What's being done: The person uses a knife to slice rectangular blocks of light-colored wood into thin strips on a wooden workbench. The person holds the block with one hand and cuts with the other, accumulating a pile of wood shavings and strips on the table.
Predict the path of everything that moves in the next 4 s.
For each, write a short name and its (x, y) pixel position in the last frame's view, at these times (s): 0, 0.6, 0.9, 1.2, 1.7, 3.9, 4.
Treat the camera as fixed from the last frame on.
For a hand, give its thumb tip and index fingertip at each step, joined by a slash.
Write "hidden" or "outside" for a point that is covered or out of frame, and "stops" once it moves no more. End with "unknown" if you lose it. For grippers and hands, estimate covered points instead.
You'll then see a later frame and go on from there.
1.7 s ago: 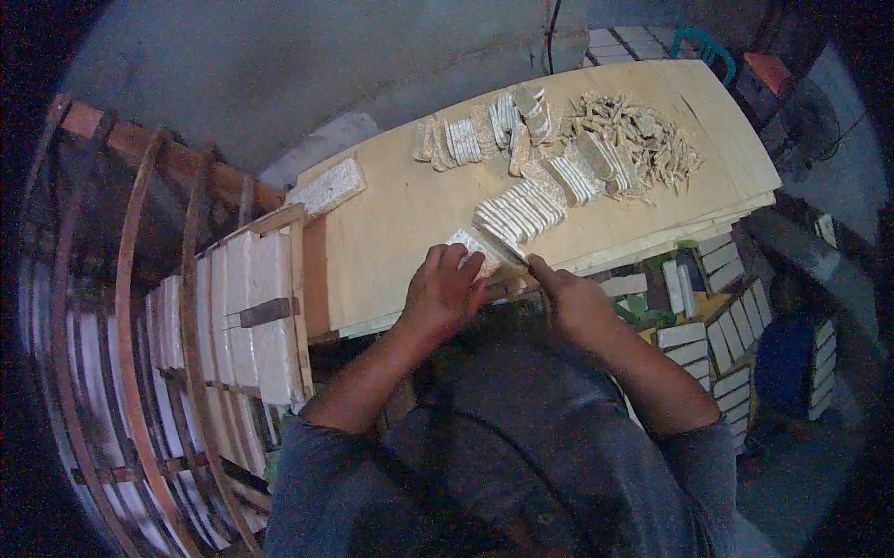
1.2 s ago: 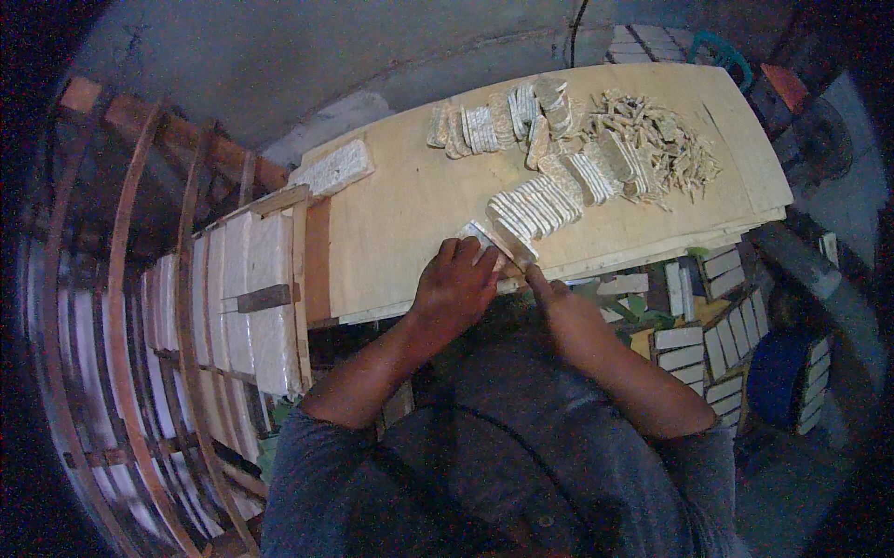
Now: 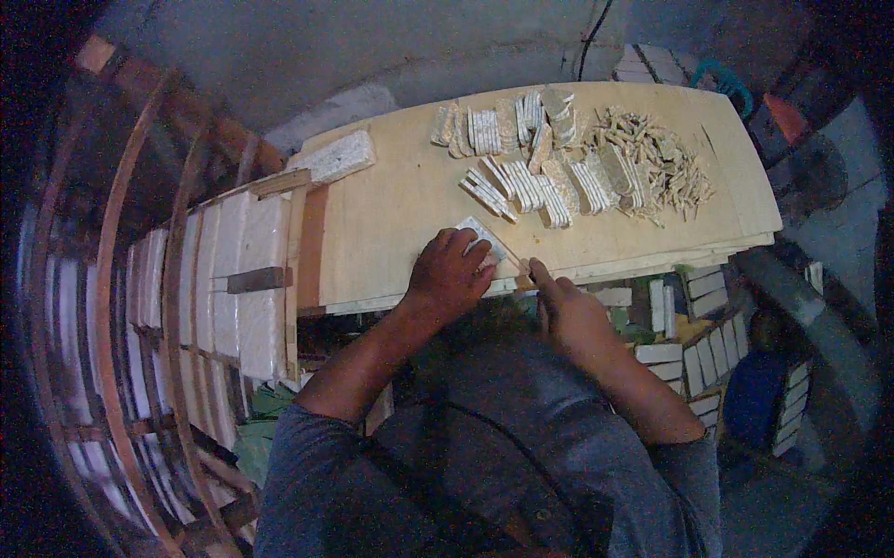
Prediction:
kitchen knife with black and yellow handle: (518, 259) (499, 250) (518, 247) (507, 265) (504, 237) (489, 259) (489, 258)
left hand: (488, 273)/(484, 249) (482, 273)/(484, 251) (481, 274)/(483, 254) (482, 276)/(484, 257) (479, 275)/(482, 253) (478, 286)/(475, 269) (478, 285)/(476, 268)
right hand: (542, 306)/(536, 264) (527, 301)/(513, 253) (546, 298)/(533, 255) (543, 320)/(527, 274) (532, 290)/(521, 244) (526, 310)/(509, 268) (524, 308)/(507, 267)

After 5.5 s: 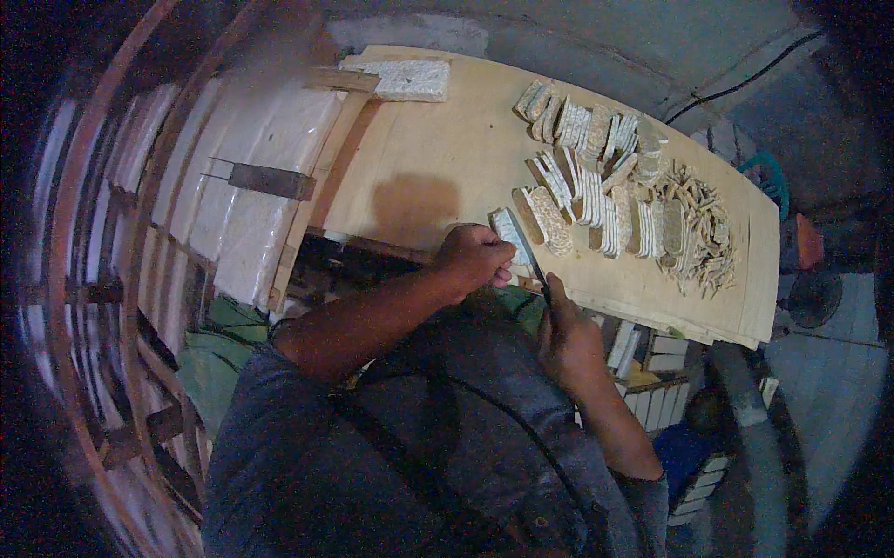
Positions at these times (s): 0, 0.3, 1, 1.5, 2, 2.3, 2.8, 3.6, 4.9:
kitchen knife with black and yellow handle: (534, 259) (527, 246) (535, 262) (528, 248) (537, 262) (537, 264) (535, 269) (524, 249) (606, 191)
row of thin white slices: (576, 190) (576, 190) (576, 190) (576, 190) (576, 190) (576, 190) (576, 190) (576, 190) (547, 185)
left hand: (515, 248)/(507, 256) (514, 244)/(509, 252) (515, 243)/(515, 251) (515, 242)/(513, 250) (517, 239)/(516, 244) (514, 236)/(512, 244) (516, 238)/(514, 245) (502, 244)/(494, 247) (529, 209)/(527, 142)
right hand: (550, 318)/(552, 274) (538, 299)/(539, 259) (550, 317)/(553, 275) (541, 301)/(540, 260) (551, 312)/(551, 272) (550, 314)/(554, 274) (547, 321)/(552, 281) (523, 301)/(529, 260) (602, 211)/(619, 202)

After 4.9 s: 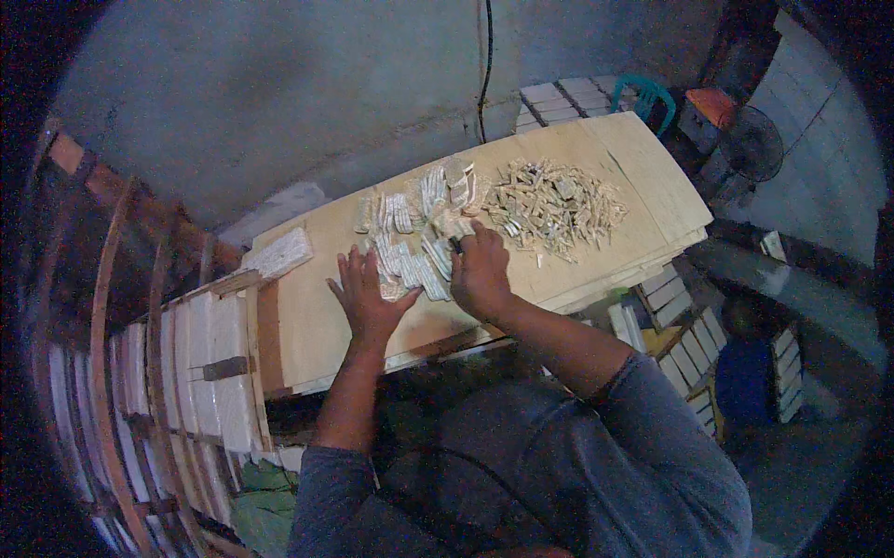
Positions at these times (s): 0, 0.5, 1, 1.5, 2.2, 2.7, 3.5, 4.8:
kitchen knife with black and yellow handle: (453, 240) (540, 174) (584, 156) (598, 150) (636, 192) (659, 149) (510, 188) (546, 175)
pile of thin cut sticks: (555, 206) (555, 206) (553, 205) (578, 194) (592, 185) stops
left hand: (415, 293)/(374, 250) (546, 299)/(511, 239) (559, 258)/(540, 196) (604, 226)/(593, 170) (564, 245)/(529, 221) (594, 205)/(575, 175) (501, 247)/(491, 218) (475, 262)/(461, 233)
right hand: (461, 256)/(468, 239) (544, 211)/(548, 206) (584, 178)/(586, 172) (601, 171)/(597, 164) (637, 219)/(627, 220) (651, 178)/(643, 177) (526, 216)/(525, 212) (539, 214)/(544, 205)

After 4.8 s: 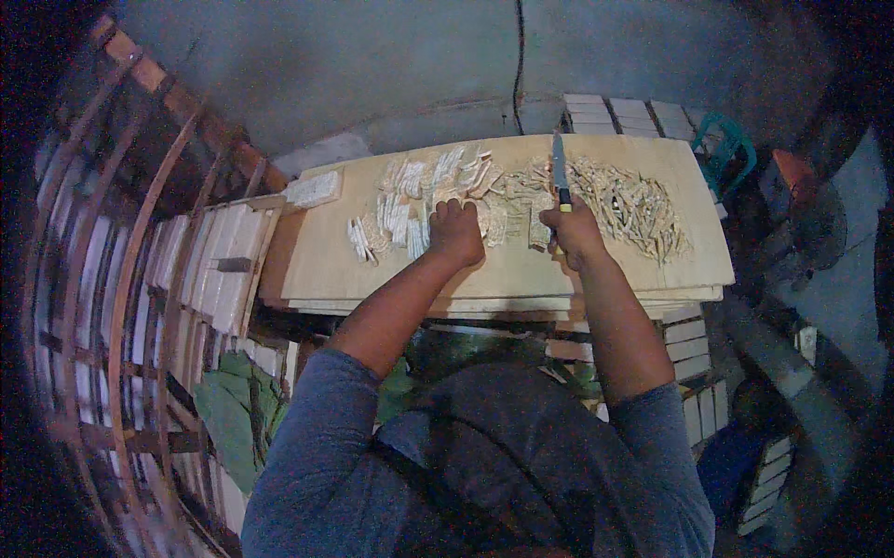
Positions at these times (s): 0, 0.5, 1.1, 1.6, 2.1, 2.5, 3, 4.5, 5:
kitchen knife with black and yellow handle: (562, 179) (552, 199) (520, 181) (548, 194) (544, 235) (541, 271) (520, 263) (558, 269) (550, 273)
small stack of white slices: (458, 223) (463, 225) (471, 250) (493, 234) (482, 269) (499, 270) (484, 272) (523, 252) (520, 248)
left hand: (470, 241)/(467, 212) (478, 238)/(472, 210) (470, 224)/(476, 219) (495, 255)/(486, 221) (482, 290)/(476, 255) (497, 291)/(490, 255) (486, 288)/(482, 257) (528, 266)/(516, 245) (524, 263)/(514, 240)
right hand: (543, 215)/(553, 207) (534, 233)/(544, 228) (523, 225)/(530, 211) (543, 237)/(552, 227) (558, 267)/(561, 258) (547, 306)/(554, 287) (545, 287)/(549, 275) (566, 308)/(569, 293) (561, 312)/(564, 292)

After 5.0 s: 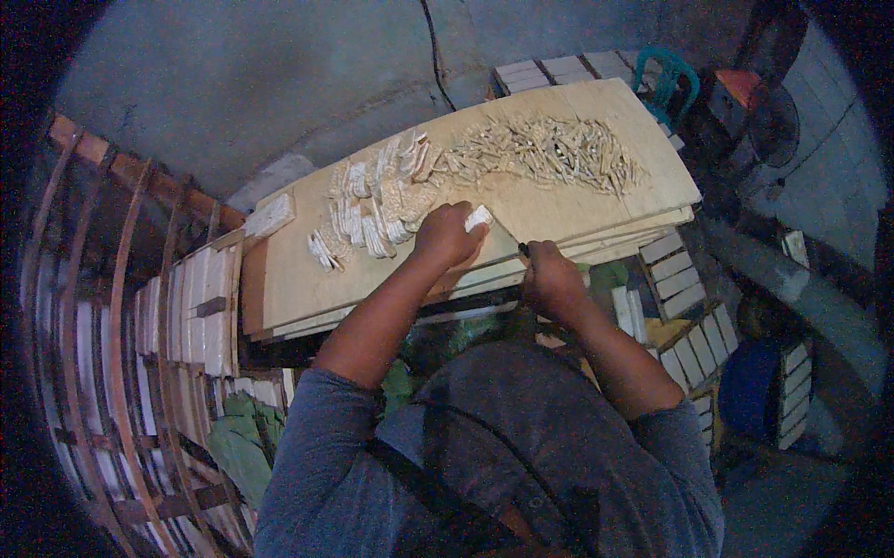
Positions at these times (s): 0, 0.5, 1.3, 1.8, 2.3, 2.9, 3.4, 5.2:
kitchen knife with black and yellow handle: (510, 234) (543, 209) (507, 221) (516, 242) (513, 241) (498, 225) (490, 225) (495, 238)
left hand: (483, 232)/(468, 213) (473, 241)/(463, 221) (483, 232)/(483, 219) (482, 234)/(484, 220) (482, 234)/(482, 223) (478, 235)/(477, 228) stops
right hand: (531, 270)/(529, 249) (556, 250)/(561, 231) (525, 268)/(528, 237) (541, 283)/(537, 254) (531, 281)/(532, 256) (516, 269)/(518, 241) (510, 270)/(507, 237) (518, 282)/(517, 250)

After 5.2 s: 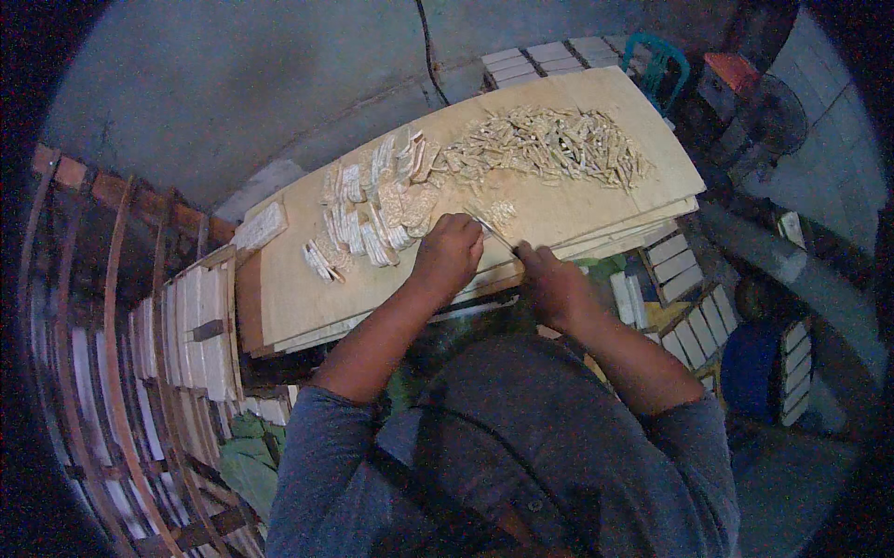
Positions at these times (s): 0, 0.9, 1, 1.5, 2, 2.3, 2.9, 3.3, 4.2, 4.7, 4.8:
kitchen knife with black and yellow handle: (501, 239) (528, 263) (552, 214) (498, 230) (509, 233) (515, 249) (501, 239) (509, 246) (499, 245) (491, 245) (495, 252)
small stack of white slices: (472, 225) (457, 234) (461, 234) (478, 224) (480, 223) (479, 226) (476, 227) (475, 229) (471, 229) stops
left hand: (478, 241)/(477, 234) (459, 247)/(452, 223) (464, 249)/(456, 224) (484, 242)/(483, 228) (483, 242)/(480, 232) (483, 242)/(480, 233) (480, 245)/(478, 236) (478, 249)/(477, 238) (473, 249)/(473, 242) stops
right hand: (528, 283)/(525, 249) (565, 280)/(559, 257) (564, 255)/(564, 234) (522, 272)/(519, 238) (536, 282)/(530, 247) (537, 290)/(529, 255) (530, 283)/(523, 252) (537, 292)/(528, 257) (531, 290)/(522, 258) (522, 285)/(514, 257) (522, 288)/(513, 260)

